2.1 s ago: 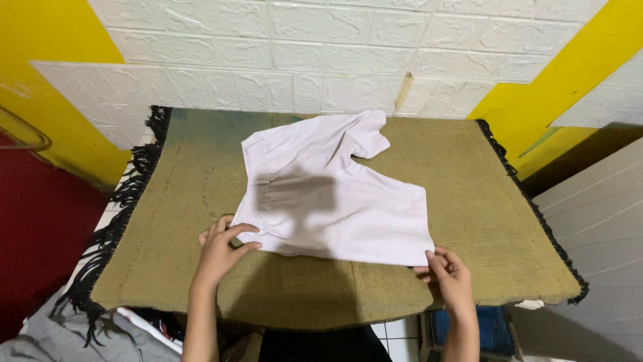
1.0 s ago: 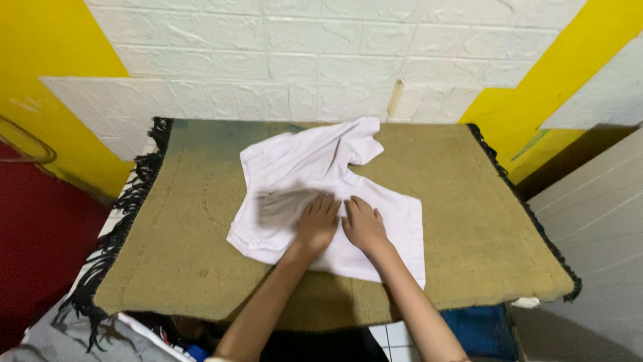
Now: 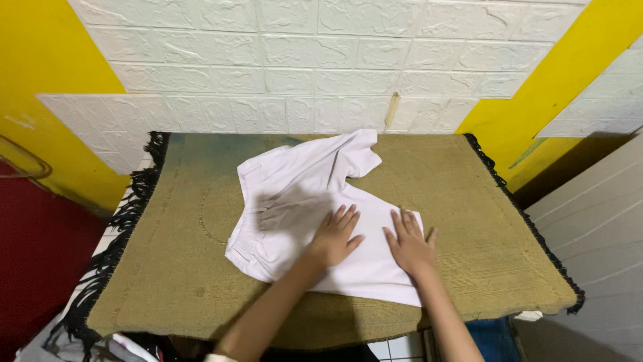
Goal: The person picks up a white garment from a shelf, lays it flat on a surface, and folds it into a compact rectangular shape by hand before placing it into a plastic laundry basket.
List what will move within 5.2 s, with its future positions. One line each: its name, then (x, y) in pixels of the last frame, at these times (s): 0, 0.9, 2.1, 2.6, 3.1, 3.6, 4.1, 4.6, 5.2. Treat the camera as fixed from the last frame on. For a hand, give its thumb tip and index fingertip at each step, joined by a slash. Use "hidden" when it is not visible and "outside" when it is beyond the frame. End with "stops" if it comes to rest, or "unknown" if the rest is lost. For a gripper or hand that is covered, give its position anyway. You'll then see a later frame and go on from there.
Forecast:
white shorts: (320, 214) (320, 214) (309, 225) (288, 227) (287, 227) (287, 225) (294, 234) (297, 229) (298, 231)
left hand: (363, 238)/(357, 212) (279, 235)/(274, 214) (232, 222)/(218, 219) (329, 227)/(336, 222) (331, 249)/(321, 254) (333, 249)/(327, 247) (257, 183)/(246, 177) (245, 163)/(224, 157) (257, 209)/(256, 187)
right hand: (383, 230)/(392, 209) (291, 246)/(299, 222) (386, 247)/(386, 241) (366, 187)/(372, 176) (395, 199)/(394, 201) (388, 218)/(393, 211) (352, 213)/(361, 200) (326, 207)/(335, 182) (332, 211)/(336, 187)

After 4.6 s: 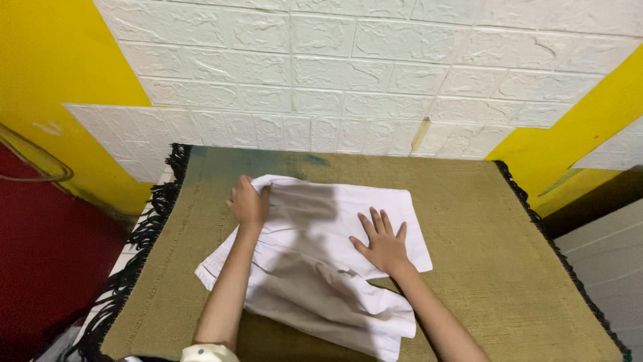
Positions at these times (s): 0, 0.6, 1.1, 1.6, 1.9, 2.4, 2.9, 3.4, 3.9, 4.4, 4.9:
left hand: (268, 188)/(248, 180) (279, 237)/(279, 213) (317, 220)/(320, 207) (297, 209)/(296, 197) (299, 220)/(295, 199) (237, 237)/(230, 229) (263, 230)/(259, 221) (257, 237)/(227, 216) (265, 330)/(267, 313) (255, 345)/(262, 333) outside/(245, 325)
right hand: (351, 240)/(361, 213) (357, 244)/(361, 217) (327, 228)/(327, 206) (356, 206)/(367, 191) (341, 220)/(346, 197) (421, 237)/(435, 229) (397, 265)/(415, 251) (408, 272)/(412, 265) outside/(392, 340) (383, 350)/(380, 338) (371, 331)/(359, 320)

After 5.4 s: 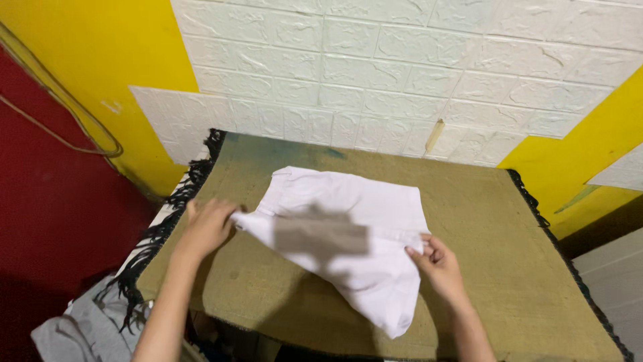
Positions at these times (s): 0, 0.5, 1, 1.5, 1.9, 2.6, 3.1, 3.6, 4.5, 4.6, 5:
white shorts: (340, 233) (348, 211) (348, 214) (346, 212) (341, 210) (341, 212) (341, 212) (341, 206) (346, 214) stops
left hand: (231, 220)/(240, 213) (280, 171)/(266, 166) (275, 196)/(266, 193) (274, 192)/(260, 186) (360, 253)/(361, 248) (356, 265)/(358, 256) (355, 256)/(359, 245) (351, 243)/(357, 234) (358, 262)/(361, 260) (362, 265)/(361, 259) (366, 255)/(364, 234)
right hand: (409, 250)/(408, 239) (414, 201)/(426, 194) (423, 199)/(424, 198) (415, 216)/(427, 210) (413, 206)/(428, 193) (417, 208)/(429, 198) (415, 224)/(425, 224) (417, 250)/(427, 229) (415, 253)/(420, 238) (417, 250)/(419, 240) (424, 238)/(421, 223)

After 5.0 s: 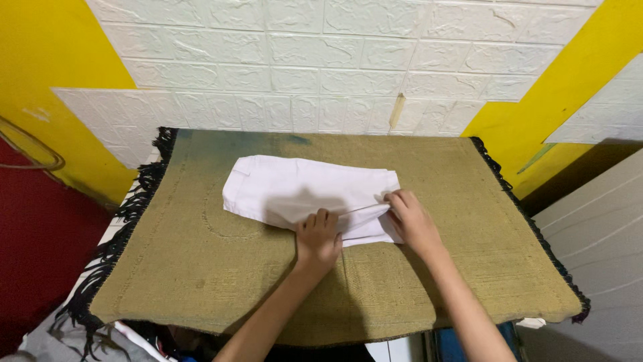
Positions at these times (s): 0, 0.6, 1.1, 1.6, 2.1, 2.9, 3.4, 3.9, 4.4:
left hand: (337, 238)/(333, 218) (323, 259)/(336, 237) (330, 255)/(335, 249) (331, 257)/(339, 250) (333, 261)/(341, 251) (330, 262)/(339, 255) (302, 167)/(312, 164) (295, 166)/(293, 156) (283, 200)/(281, 186)
right hand: (392, 214)/(388, 199) (389, 237)/(398, 212) (406, 247)/(406, 243) (383, 187)/(385, 173) (376, 173)/(378, 169) (392, 245)/(404, 250) (364, 191)/(369, 183) (356, 203)/(371, 183) (362, 199)/(373, 183)

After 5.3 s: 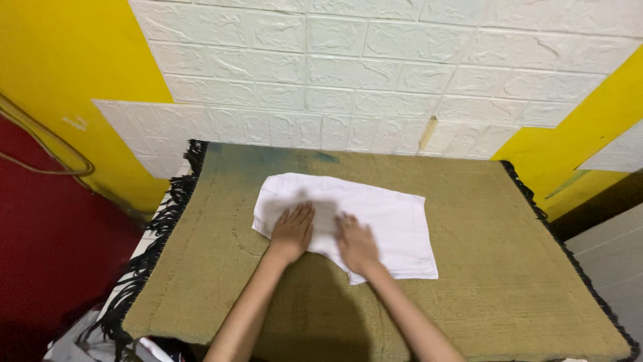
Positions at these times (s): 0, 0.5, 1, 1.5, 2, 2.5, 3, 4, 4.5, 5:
white shorts: (347, 226) (347, 226) (347, 226) (347, 226) (347, 226) (347, 226) (347, 226) (349, 228) (374, 159) (356, 231)
left hand: (309, 227)/(311, 209) (311, 228)/(311, 209) (312, 229)/(312, 208) (312, 201)/(307, 181) (311, 209)/(306, 189) (305, 210)/(303, 190) (311, 208)/(305, 189) (281, 201)/(285, 182) (278, 141)/(293, 131) (285, 257)/(293, 247)
right hand: (334, 234)/(338, 215) (345, 222)/(354, 202) (391, 215)/(398, 197) (393, 217)/(400, 199) (387, 216)/(394, 199) (313, 210)/(317, 190) (408, 221)/(423, 203) (408, 210)/(401, 190) (465, 171)/(462, 163) (434, 276)/(427, 255)

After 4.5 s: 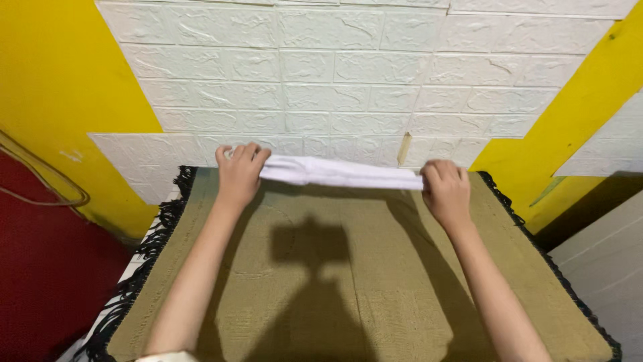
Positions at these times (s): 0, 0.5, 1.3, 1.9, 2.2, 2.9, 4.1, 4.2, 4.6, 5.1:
white shorts: (340, 174) (333, 244) stops
left hand: (255, 163)/(269, 153) (267, 274)/(275, 263) (328, 241)/(331, 234) (338, 255)/(324, 231) (338, 260)/(321, 233) (337, 258)/(323, 233) (276, 223)/(254, 210) (284, 228)/(266, 212) (287, 269)/(283, 248) (234, 269)/(229, 262)
right hand: (428, 182)/(424, 175) (411, 286)/(405, 266) (333, 247)/(328, 220) (375, 247)/(385, 227) (322, 234)/(323, 219) (316, 229)/(318, 212) (364, 225)/(376, 210) (366, 222)/(372, 203) (331, 265)/(331, 244) (361, 260)/(378, 243)

